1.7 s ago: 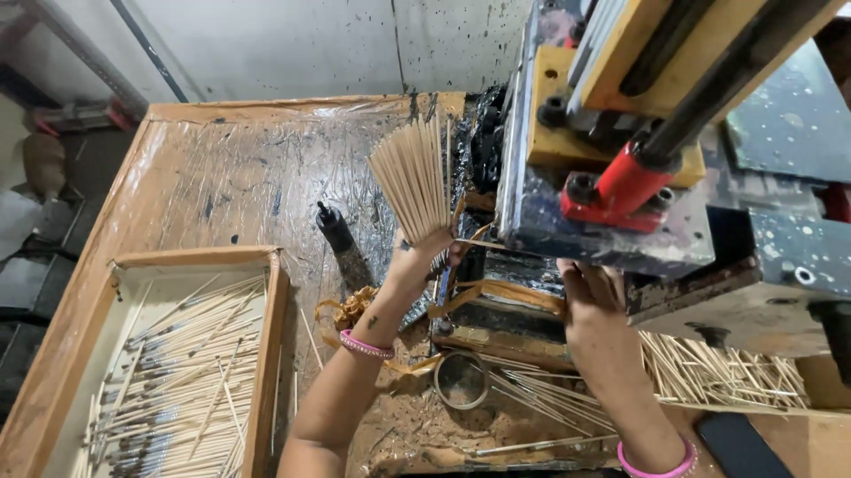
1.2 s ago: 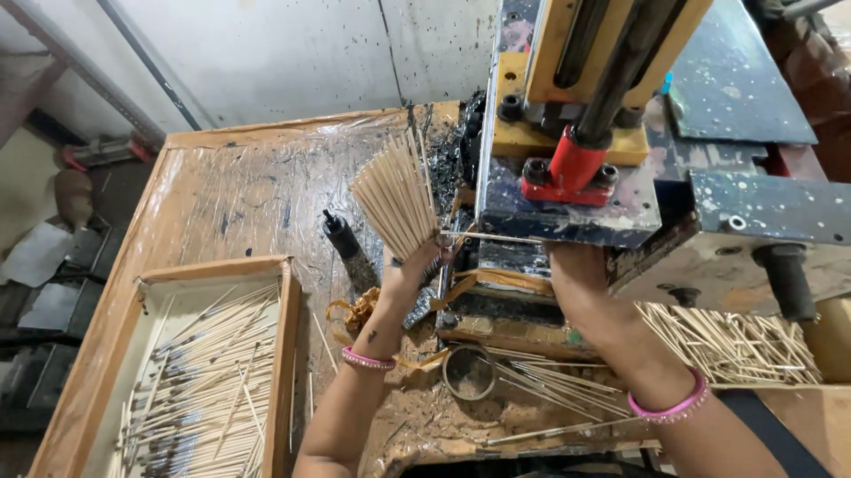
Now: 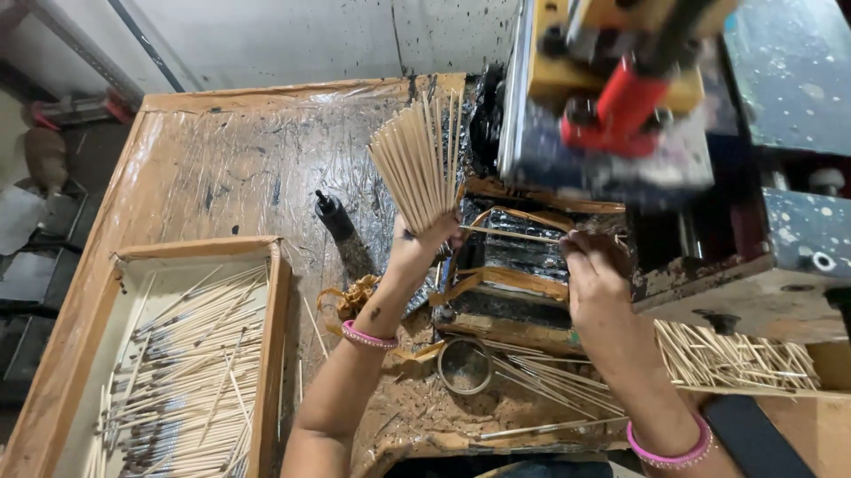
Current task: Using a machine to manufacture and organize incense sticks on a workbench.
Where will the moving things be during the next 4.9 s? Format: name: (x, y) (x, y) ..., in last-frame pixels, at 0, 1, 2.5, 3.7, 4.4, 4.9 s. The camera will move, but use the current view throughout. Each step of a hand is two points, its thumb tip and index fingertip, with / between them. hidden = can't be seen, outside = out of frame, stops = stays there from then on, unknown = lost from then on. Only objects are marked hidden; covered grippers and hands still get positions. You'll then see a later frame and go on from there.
fanned bundle of wooden sticks: (418, 170) (362, 282) (390, 188) (418, 160) (389, 220) (472, 346)
thin wooden stick: (512, 235) (429, 262) hidden hidden hidden hidden
left hand: (456, 220)/(457, 213) (413, 315)/(420, 309) (439, 230)/(432, 208) (454, 216)/(457, 202) (431, 254)/(432, 236) (458, 374)/(465, 361)
right hand: (575, 270)/(565, 238) (698, 365)/(696, 357) (581, 251)/(571, 235) (578, 276)/(569, 242) (586, 285)/(585, 263) (582, 369)/(577, 349)

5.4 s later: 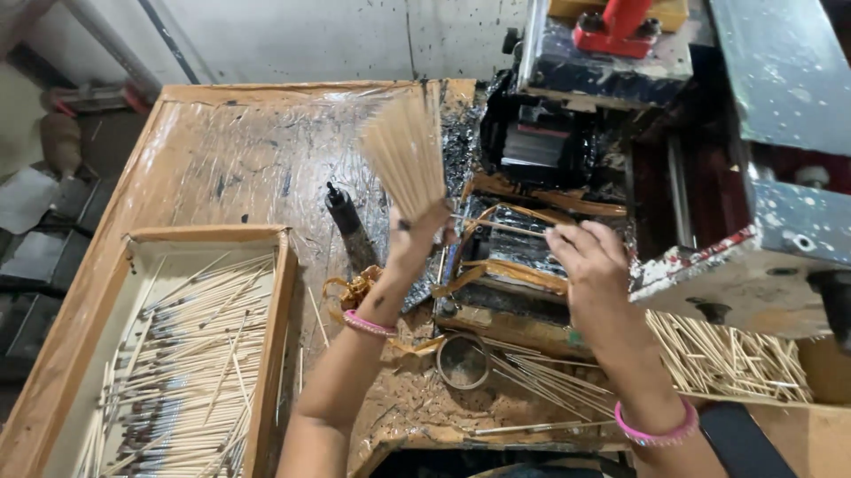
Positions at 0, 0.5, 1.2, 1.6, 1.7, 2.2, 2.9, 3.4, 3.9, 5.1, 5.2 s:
fanned bundle of wooden sticks: (407, 159) (425, 171) (397, 301) (435, 293) (388, 214) (414, 170) (370, 247) (442, 301) (419, 168) (501, 349) (482, 321)
thin wooden stick: (505, 227) (479, 228) (465, 303) hidden hidden hidden hidden hidden hidden hidden hidden
thin wooden stick: hidden hidden hidden (538, 341) (502, 289) (497, 232) hidden hidden hidden hidden hidden
thin wooden stick: hidden hidden hidden hidden hidden hidden hidden (529, 335) (512, 231) hidden hidden
left hand: (447, 209)/(447, 204) (459, 218)/(458, 212) (435, 337)/(441, 328) (456, 332)/(464, 319) (437, 268)/(440, 258) (455, 218)/(457, 210) (414, 279)/(420, 277) (453, 341)/(459, 320) (456, 216)/(458, 212) (477, 375)/(482, 362) (473, 369)/(482, 349)
right hand: (569, 260)/(547, 237) (575, 281)/(570, 244) (671, 374)/(686, 357) (575, 348)/(567, 336) (559, 314)/(546, 298) (573, 281)/(568, 245) (634, 336)/(637, 317) (574, 342)/(565, 331) (571, 273)/(562, 241) (592, 375)/(587, 354) (598, 360)/(593, 343)

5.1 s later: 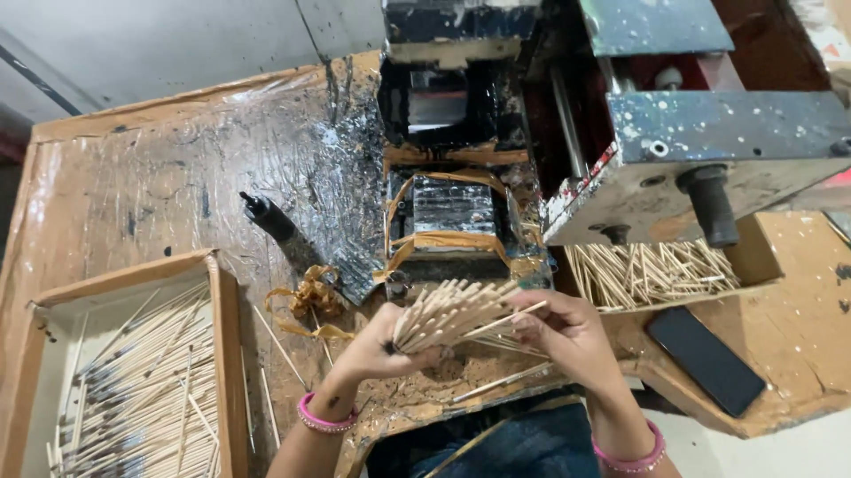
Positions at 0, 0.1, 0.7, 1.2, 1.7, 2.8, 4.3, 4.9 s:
fanned bundle of wooden sticks: (445, 316) (420, 294) (314, 157) (314, 161) (305, 292) (329, 147) (324, 144) (323, 154)
thin wooden stick: (503, 321) (501, 308) (414, 200) (431, 193) (374, 273) hidden hidden hidden
left hand: (427, 347)/(430, 333) (421, 342)/(426, 321) (366, 195)/(368, 190) (365, 203)/(366, 194) (367, 323)/(372, 315) (380, 188)/(376, 181) (374, 188)/(375, 180) (372, 193)/(370, 181)
right hand: (532, 319)/(525, 300) (533, 304)/(525, 289) (495, 221)/(478, 196) (502, 205)/(491, 184) (588, 304)/(596, 282) (507, 235)/(495, 204) (494, 214)/(481, 192) (500, 204)/(493, 180)

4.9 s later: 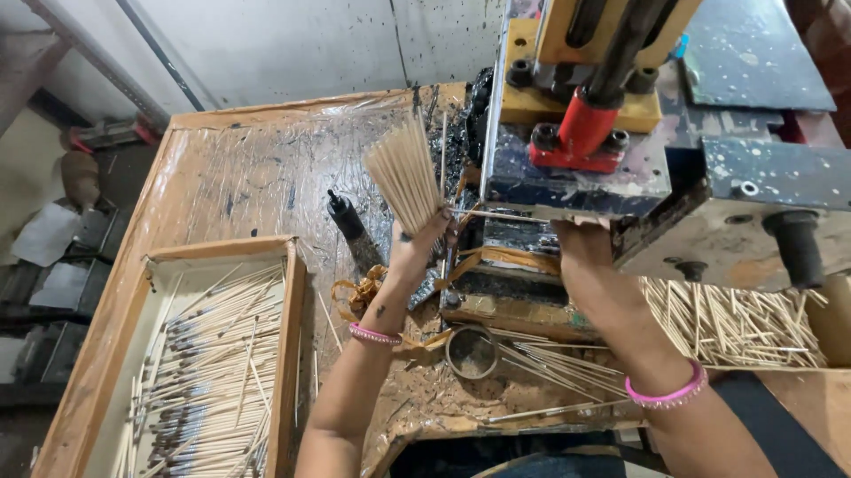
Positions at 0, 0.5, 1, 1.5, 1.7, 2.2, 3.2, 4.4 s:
fanned bundle of wooden sticks: (407, 177) (375, 293) (381, 200) (404, 170) (400, 168) (358, 261) (412, 174) (495, 345)
thin wooden stick: (503, 215) (460, 282) hidden hidden hidden hidden hidden hidden
thin wooden stick: hidden hidden (490, 252) (498, 221) (462, 215) hidden hidden hidden
left hand: (445, 217)/(445, 205) (427, 318)/(431, 315) (433, 235)/(432, 229) (443, 213)/(443, 201) (441, 209)/(443, 201) (405, 280)/(419, 284) (452, 215)/(451, 211) (467, 360)/(468, 353)
right hand: (567, 243)/(563, 219) (640, 333)/(652, 310) (560, 286)/(535, 264) (551, 259)/(552, 229) (571, 258)/(554, 221) (666, 320)/(664, 308) (564, 263)/(554, 233) (584, 355)/(578, 340)

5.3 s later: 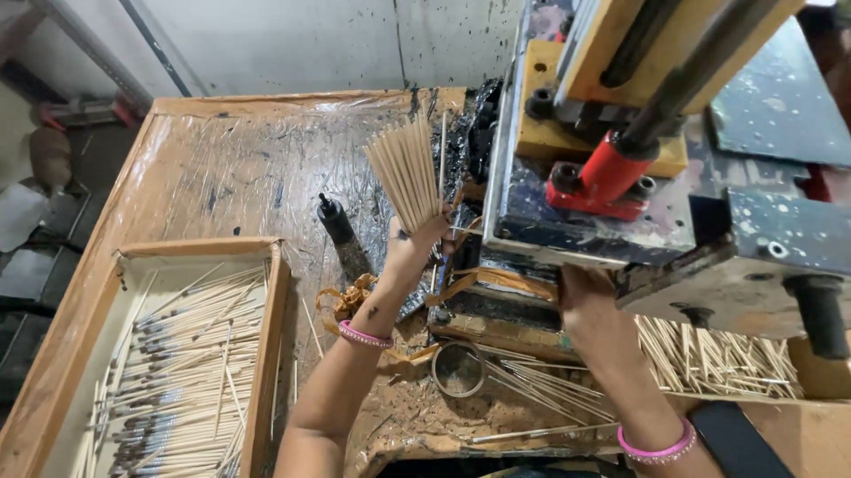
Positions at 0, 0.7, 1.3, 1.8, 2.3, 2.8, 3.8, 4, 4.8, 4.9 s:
fanned bundle of wooden sticks: (407, 175) (361, 275) (393, 186) (408, 176) (378, 216) (484, 353) (407, 177) (395, 187) (434, 272) (394, 228)
thin wooden stick: (468, 231) (427, 265) hidden hidden hidden hidden hidden hidden hidden hidden
thin wooden stick: hidden hidden (489, 248) (506, 236) (494, 247) hidden hidden hidden hidden hidden
thin wooden stick: hidden hidden hidden hidden hidden (559, 364) (467, 228) (503, 228) hidden hidden
thin wooden stick: hidden hidden hidden hidden hidden hidden hidden hidden (536, 329) (497, 294)
left hand: (448, 219)/(449, 211) (404, 310)/(408, 306) (436, 230)/(437, 226) (448, 220)/(449, 214) (421, 247)/(425, 238) (475, 377)/(487, 359) (445, 215)/(449, 209) (438, 221)/(442, 207) (446, 321)/(459, 308) (430, 275)/(436, 271)
right hand: (565, 283)/(563, 255) (649, 359)/(668, 347) (553, 285)/(534, 261) (567, 281)/(559, 248) (568, 294)/(561, 267) (585, 368)/(579, 346) (580, 280)/(566, 240) (561, 271)/(565, 231) (578, 344)/(571, 329) (556, 319)/(549, 304)

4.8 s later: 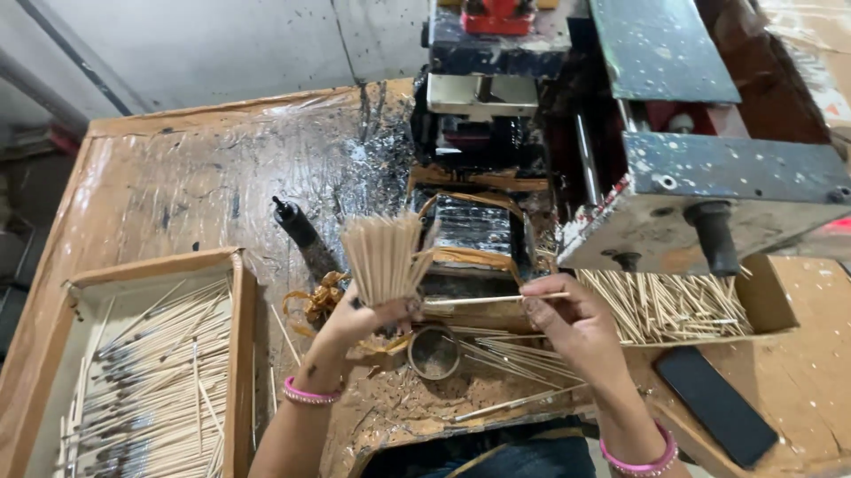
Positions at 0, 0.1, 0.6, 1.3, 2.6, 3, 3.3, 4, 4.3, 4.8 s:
fanned bundle of wooden sticks: (386, 259) (340, 222) (341, 174) (320, 220) (355, 169) (347, 180) (317, 252) (321, 196) (351, 172) (343, 225)
thin wooden stick: (489, 299) (449, 271) (416, 217) (453, 236) hidden hidden hidden hidden hidden hidden
thin wooden stick: hidden hidden hidden hidden (425, 213) (449, 209) hidden hidden hidden hidden
thin wooden stick: hidden hidden hidden hidden hidden hidden hidden (431, 235) (428, 211) (451, 211)
left hand: (403, 304)/(415, 290) (383, 263)/(390, 258) (385, 211)/(389, 207) (369, 241)/(365, 218) (398, 208)/(398, 200) (386, 210)/(393, 197) (359, 275)/(361, 270) (376, 232)/(377, 229) (395, 205)/(399, 198) (392, 254)/(397, 250)
right hand: (529, 306)/(522, 293) (508, 286)/(499, 273) (509, 250)/(502, 230) (526, 259)/(524, 242) (512, 249)/(509, 223) (509, 214)/(507, 215) (620, 298)/(622, 289) (489, 247)/(469, 235) (507, 246)/(499, 217) (512, 244)/(506, 212)

